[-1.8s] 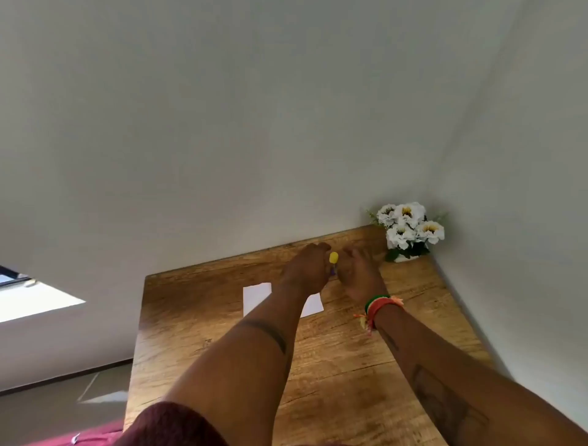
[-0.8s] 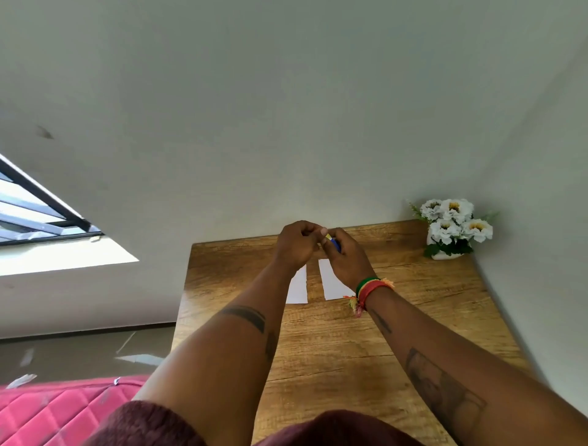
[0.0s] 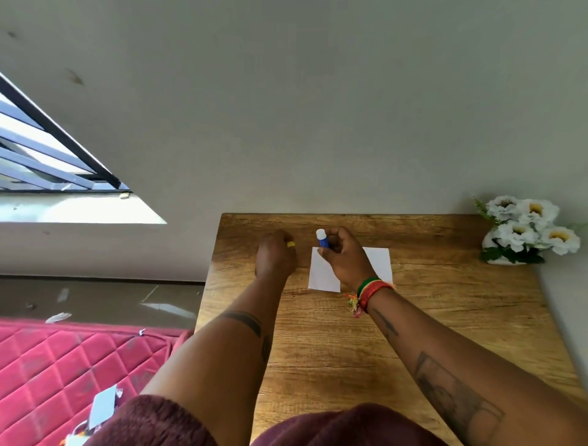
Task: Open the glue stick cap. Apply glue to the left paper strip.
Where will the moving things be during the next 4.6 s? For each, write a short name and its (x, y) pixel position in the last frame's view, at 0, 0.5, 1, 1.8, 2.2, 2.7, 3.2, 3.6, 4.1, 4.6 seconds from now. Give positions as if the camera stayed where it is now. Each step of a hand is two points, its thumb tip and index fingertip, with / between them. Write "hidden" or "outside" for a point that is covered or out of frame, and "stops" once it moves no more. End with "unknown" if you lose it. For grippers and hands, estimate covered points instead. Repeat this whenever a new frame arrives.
blue glue stick: (323, 241) (326, 228) (367, 209) (377, 194) stops
left hand: (290, 248)/(290, 237) (309, 229)/(308, 226) (371, 210)/(361, 205) (372, 193)/(366, 185) (370, 192)/(364, 184) (371, 191)/(364, 180) (371, 189)/(366, 178) (372, 190)/(366, 179) stops
right hand: (320, 249)/(322, 232) (322, 235)/(328, 221) (356, 224)/(371, 213) (362, 213)/(374, 209) (363, 210)/(368, 203) (373, 209)/(366, 203) (373, 207)/(370, 202) (365, 209)/(375, 204) (364, 212)/(374, 206) (367, 209)/(366, 202)

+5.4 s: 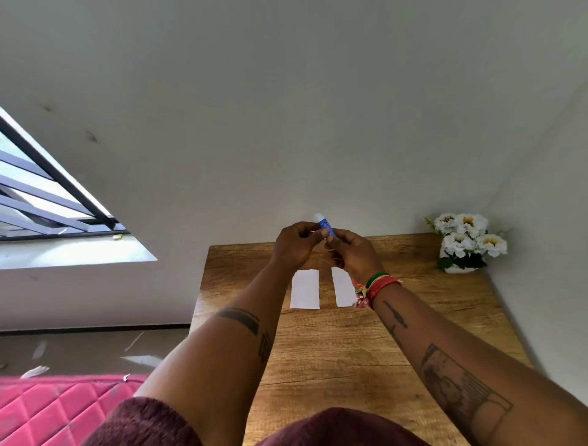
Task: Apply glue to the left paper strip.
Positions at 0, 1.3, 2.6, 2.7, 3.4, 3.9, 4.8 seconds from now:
blue glue stick: (325, 225) (324, 279) (329, 274) (328, 275) (331, 284) (339, 273) (324, 292)
left hand: (326, 228)/(321, 226) (308, 295)/(307, 273) (305, 296)/(306, 286) (306, 294)/(306, 285) (303, 291)/(307, 284) (311, 294)/(306, 284) (303, 295)/(303, 287)
right hand: (328, 236)/(326, 230) (323, 282)/(320, 276) (328, 277)/(327, 270) (327, 278)/(325, 270) (327, 291)/(331, 288) (338, 278)/(335, 272) (322, 295)/(321, 289)

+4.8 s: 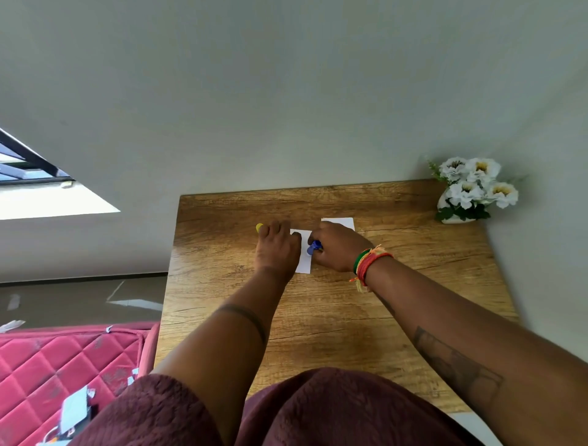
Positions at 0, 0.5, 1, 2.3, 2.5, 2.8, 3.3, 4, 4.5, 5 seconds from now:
blue glue stick: (313, 247) (314, 256) (328, 236) (301, 239) (308, 233) (312, 243) (322, 217) (317, 211) (305, 210) (303, 213)
white paper strip: (302, 251) (300, 249) (311, 251) (290, 245) (297, 245) (297, 245) (305, 241) (302, 246) stops
left hand: (290, 251)/(290, 242) (294, 246)/(288, 237) (302, 246)/(288, 240) (283, 262)/(293, 245) (286, 260)/(293, 245) (289, 258)/(294, 248) (292, 254)/(293, 243) (295, 249)/(300, 243) (290, 213)/(293, 213) (300, 211)/(305, 205)
right hand: (312, 251)/(310, 243) (312, 264)/(310, 258) (327, 239)/(326, 232) (300, 243)/(298, 233) (309, 237)/(308, 233) (309, 249)/(309, 241) (325, 227)/(321, 214) (323, 217)/(320, 207) (312, 219)/(307, 212) (299, 223)/(295, 220)

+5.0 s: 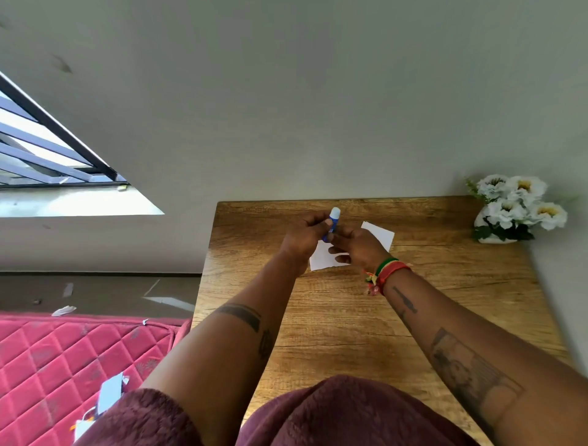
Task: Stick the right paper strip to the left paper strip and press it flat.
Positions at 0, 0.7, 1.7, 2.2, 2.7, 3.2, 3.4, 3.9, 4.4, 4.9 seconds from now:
blue glue stick: (332, 223) (279, 241) (278, 247) stops
white paper strip: (379, 236) (379, 236) (372, 243) (375, 244) (374, 241) (361, 236) (339, 247) (331, 248) stops
left hand: (329, 222)/(334, 216) (280, 248)/(277, 236) (287, 269)/(279, 269) (359, 249)/(359, 242) (361, 249)/(359, 239) (338, 237)/(336, 236) (316, 245)/(311, 245) (309, 249)/(305, 250) (309, 251)/(304, 252) (333, 264)/(330, 243)
right hand: (328, 233)/(324, 230) (312, 245)/(305, 243) (366, 248)/(357, 246) (373, 243)/(387, 229) (369, 240)/(382, 234) (368, 236)/(370, 237) (361, 242)/(357, 249) (350, 245)/(349, 248) (350, 248)/(351, 250) (350, 252)/(340, 236)

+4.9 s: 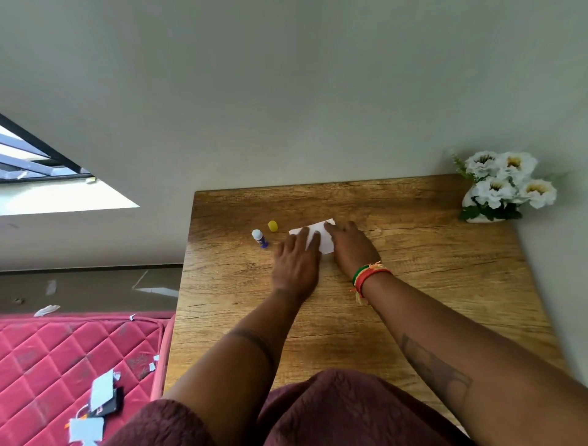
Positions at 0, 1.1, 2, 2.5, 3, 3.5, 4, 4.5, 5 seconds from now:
left hand: (319, 253)/(315, 231) (334, 277)/(320, 237) (317, 264)/(307, 234) (319, 265)/(309, 232) (320, 261)/(307, 232) (322, 264)/(307, 230) (316, 275)/(292, 245) (322, 281)/(305, 249) (322, 280)/(308, 247)
right hand: (336, 238)/(326, 222) (324, 261)/(324, 228) (319, 259)/(323, 227) (318, 257)/(322, 222) (320, 256)/(323, 224) (327, 263)/(330, 234) (333, 256)/(331, 242) (336, 262)/(330, 239) (342, 250)/(339, 240)

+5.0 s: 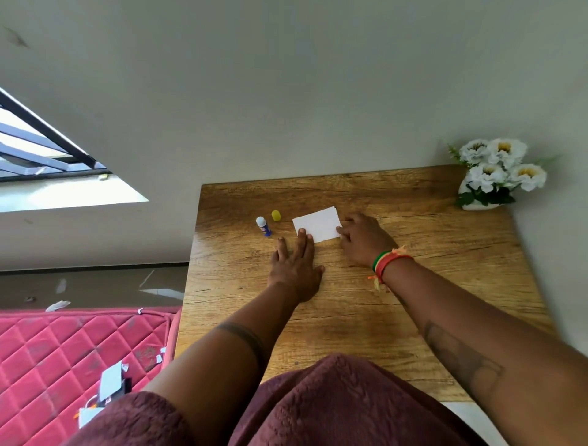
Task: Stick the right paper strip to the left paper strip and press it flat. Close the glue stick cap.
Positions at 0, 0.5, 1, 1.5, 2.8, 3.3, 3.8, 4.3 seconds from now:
blue glue stick: (264, 226) (264, 226) (264, 226) (264, 226) (284, 193) (292, 196) (295, 201) (298, 208)
white paper strip: (317, 224) (329, 216) (335, 212) (342, 212) stops
left hand: (323, 265)/(309, 235) (326, 245)/(324, 224) (310, 239)/(315, 230) (262, 242)/(259, 244) (286, 195)/(283, 195) (293, 195)/(286, 192) (295, 202)/(290, 198) (297, 208)/(296, 203)
right hand: (343, 237)/(339, 228) (331, 240)/(332, 219) (331, 227)/(335, 218) (282, 238)/(285, 228) (282, 213)/(279, 210) (285, 217)/(282, 217) (291, 224)/(290, 227) (299, 229)/(300, 225)

